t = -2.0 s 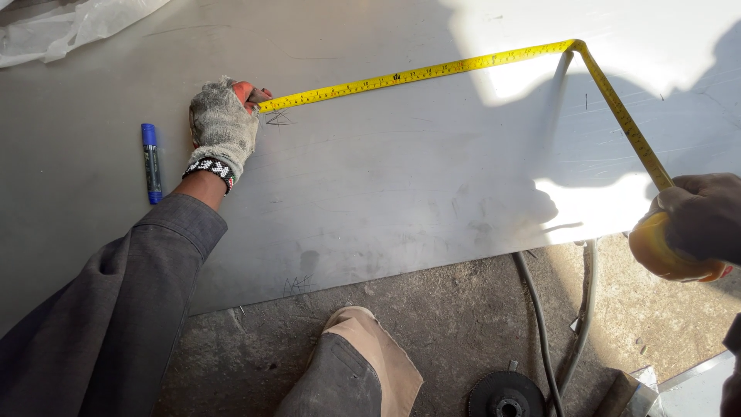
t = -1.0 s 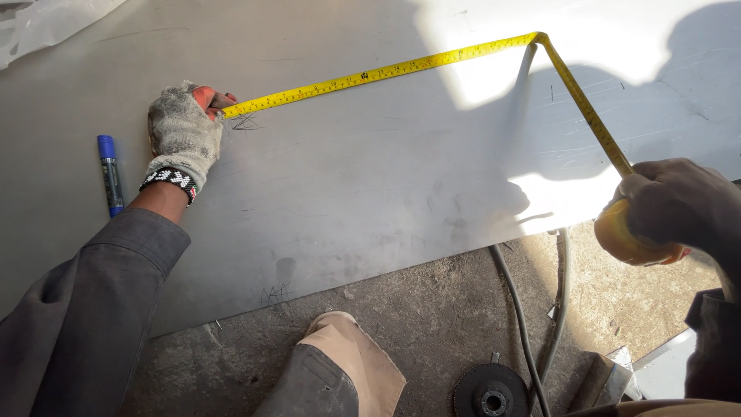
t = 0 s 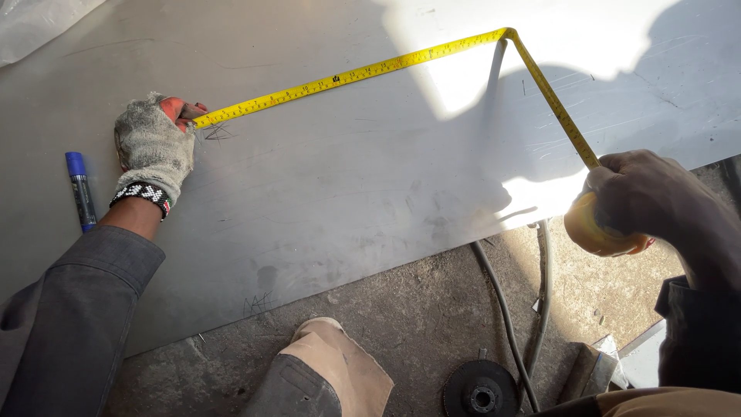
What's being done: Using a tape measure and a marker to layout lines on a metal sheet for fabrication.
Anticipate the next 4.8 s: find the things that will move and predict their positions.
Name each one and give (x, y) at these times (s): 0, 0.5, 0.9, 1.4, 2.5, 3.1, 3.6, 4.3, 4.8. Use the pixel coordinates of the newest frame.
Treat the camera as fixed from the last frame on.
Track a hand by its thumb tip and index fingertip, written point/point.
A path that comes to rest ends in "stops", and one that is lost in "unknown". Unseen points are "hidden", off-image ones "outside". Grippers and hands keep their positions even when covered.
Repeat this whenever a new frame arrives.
yellow tape measure: (594, 226) (594, 231) (595, 231) (593, 233) (579, 233) (589, 233) (592, 234) (580, 232) (579, 232)
right hand: (598, 172)/(592, 194) (604, 179)/(591, 209) (604, 177)/(594, 210) (604, 181)/(592, 212) (584, 180)/(584, 211) (598, 183)/(591, 212) (603, 185)/(598, 218) (586, 183)/(590, 219) (588, 182)/(594, 220)

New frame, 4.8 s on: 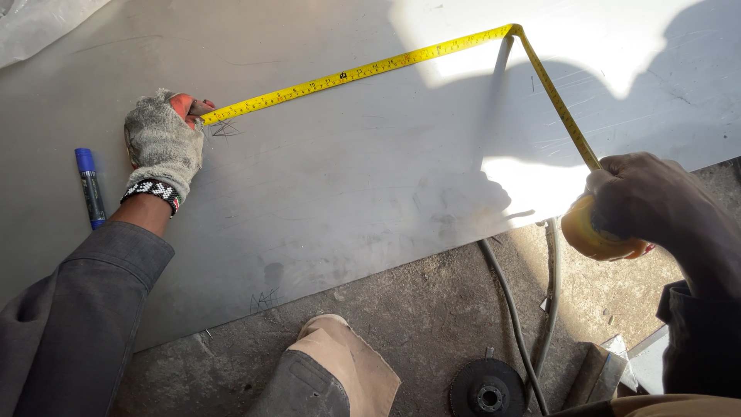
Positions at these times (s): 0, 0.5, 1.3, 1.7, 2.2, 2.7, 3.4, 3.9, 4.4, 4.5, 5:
right hand: (600, 178)/(606, 216) (600, 182)/(601, 213) (605, 185)/(611, 216) (594, 177)/(592, 191) (589, 173)/(595, 192) (588, 177)/(597, 191) (587, 178)/(590, 189) (589, 178)/(590, 193) (590, 177)/(587, 194) (588, 175)/(592, 196) (583, 179)/(594, 196)

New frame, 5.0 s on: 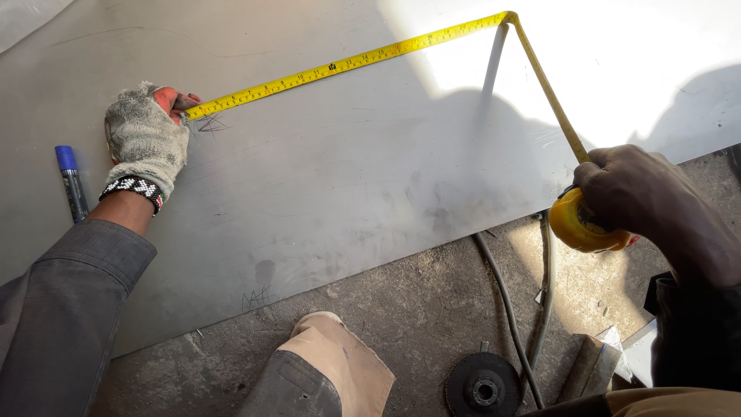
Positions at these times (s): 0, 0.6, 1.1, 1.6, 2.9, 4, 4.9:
yellow tape measure: (578, 222) (536, 237) (534, 240) (548, 230) (543, 237) stops
right hand: (578, 169)/(589, 187) (545, 190)/(549, 204) (541, 195)/(544, 210) (559, 180)/(543, 192) (550, 188)/(539, 204) (551, 189)/(541, 211) (558, 193)/(542, 208)

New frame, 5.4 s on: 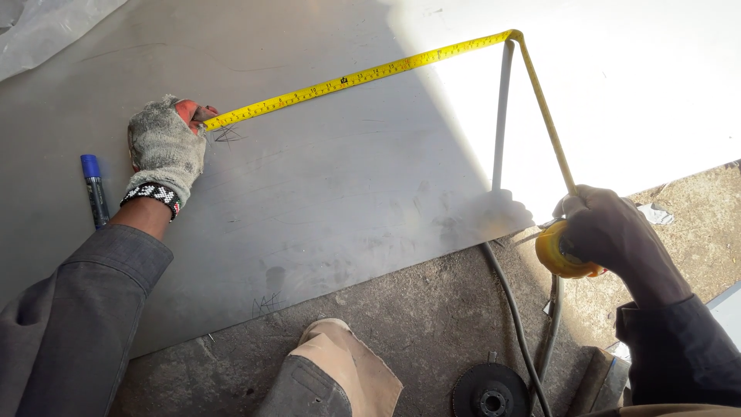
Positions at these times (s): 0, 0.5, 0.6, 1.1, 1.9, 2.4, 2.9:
right hand: (573, 205)/(555, 223) (568, 205)/(553, 223) (567, 204)/(551, 225) (562, 213)/(549, 225) (565, 212)/(550, 225) (566, 208)/(557, 223) (575, 209)/(567, 208)

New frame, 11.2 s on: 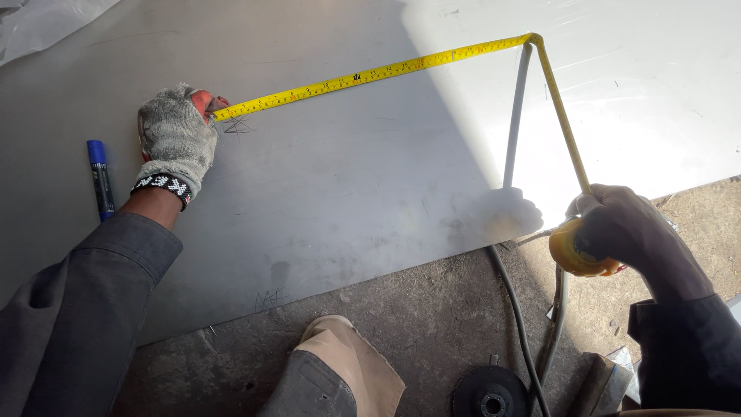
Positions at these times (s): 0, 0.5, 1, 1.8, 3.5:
yellow tape measure: (577, 248) (577, 248) (577, 249) (575, 250) outside
left hand: (200, 119)/(222, 111) (200, 122)/(221, 114) (201, 119)/(224, 111) (198, 120)/(220, 110) outside
right hand: (586, 206)/(569, 225) (586, 214)/(572, 225) (587, 212)/(568, 226) (584, 215)/(569, 224) outside

